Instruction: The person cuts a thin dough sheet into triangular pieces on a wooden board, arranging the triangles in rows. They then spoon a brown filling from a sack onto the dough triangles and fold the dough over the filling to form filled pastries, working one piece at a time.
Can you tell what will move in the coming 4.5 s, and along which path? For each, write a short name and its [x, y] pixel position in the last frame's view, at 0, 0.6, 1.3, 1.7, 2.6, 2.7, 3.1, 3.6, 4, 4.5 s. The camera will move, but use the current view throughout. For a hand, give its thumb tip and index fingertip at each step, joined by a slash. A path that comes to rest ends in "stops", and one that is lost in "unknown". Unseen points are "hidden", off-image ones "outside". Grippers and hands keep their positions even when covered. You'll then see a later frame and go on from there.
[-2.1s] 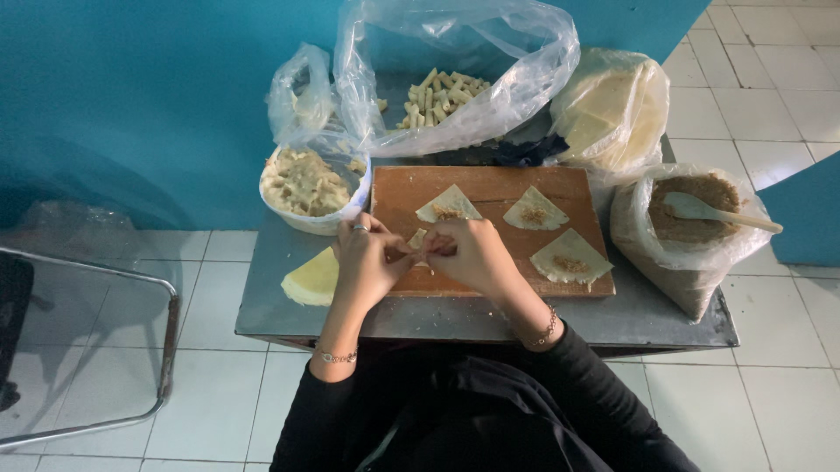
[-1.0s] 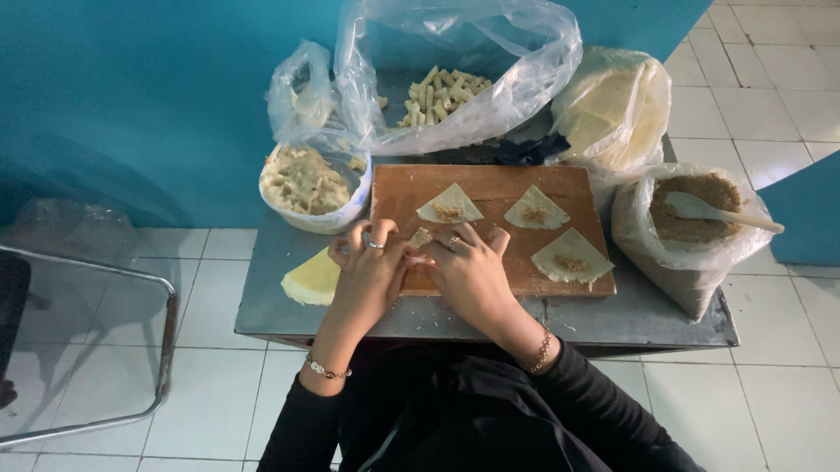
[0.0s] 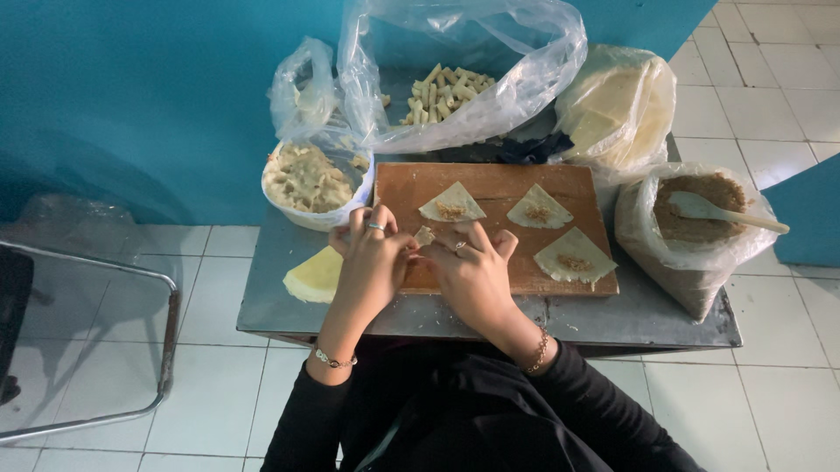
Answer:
small filled dough wrapper roll: [423, 240] [421, 238] [420, 236] [423, 235] [418, 228] [417, 227] [414, 222] [413, 219] [426, 211] [410, 243]
left hand: [414, 256]/[412, 253] [412, 256]/[407, 251] [412, 250]/[411, 244] [417, 250]/[412, 247] [399, 240]/[410, 228] [401, 240]/[409, 228] [410, 240]/[412, 216] [385, 239]/[398, 212] [409, 232]/[407, 196] [420, 257]/[412, 246]
right hand: [432, 263]/[425, 251] [436, 260]/[426, 247] [434, 257]/[427, 243] [438, 261]/[428, 248] [441, 249]/[427, 223] [441, 248]/[426, 221] [439, 245]/[421, 221] [436, 228]/[415, 210] [440, 203]/[426, 182] [429, 240]/[410, 219]

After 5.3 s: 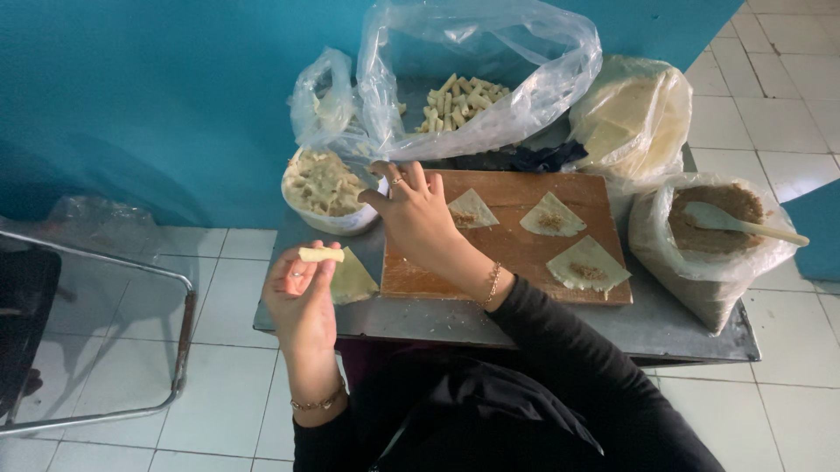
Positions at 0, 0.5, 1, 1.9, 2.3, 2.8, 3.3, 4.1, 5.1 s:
small filled dough wrapper roll: [322, 254] [334, 253] [415, 284] [425, 293] [434, 299] [436, 306] [432, 306] [438, 307] [447, 333]
left hand: [328, 260]/[310, 248] [342, 262]/[329, 247] [422, 298]/[408, 282] [433, 304]/[421, 289] [438, 311]/[431, 291] [445, 317]/[434, 292] [442, 313]/[435, 295] [440, 316]/[437, 295] [447, 340]/[452, 320]
right hand: [391, 219]/[364, 199] [388, 219]/[364, 204] [471, 308]/[426, 280] [479, 288]/[446, 262] [476, 307]/[444, 274] [474, 315]/[446, 294] [469, 321]/[447, 300] [488, 320]/[464, 306] [480, 323]/[467, 330]

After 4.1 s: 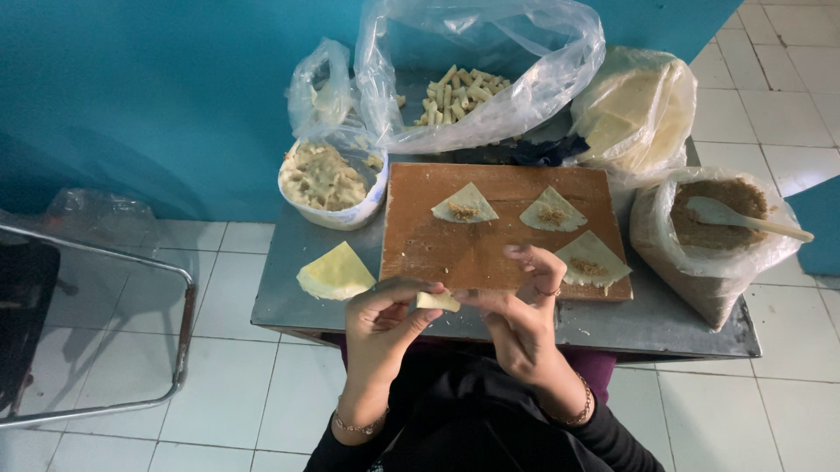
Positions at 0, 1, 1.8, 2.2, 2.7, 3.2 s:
small filled dough wrapper roll: [437, 302] [446, 329] [450, 345] [460, 340] [460, 323] [455, 277]
left hand: [439, 311]/[436, 290] [446, 335]/[451, 315] [453, 351]/[455, 331] [459, 347]/[462, 327] [457, 334]/[460, 315] [457, 293]/[457, 267]
right hand: [487, 315]/[463, 302] [479, 318]/[466, 325] [487, 350]/[468, 338] [494, 352]/[482, 341] [498, 338]/[484, 329] [554, 312]/[552, 309]

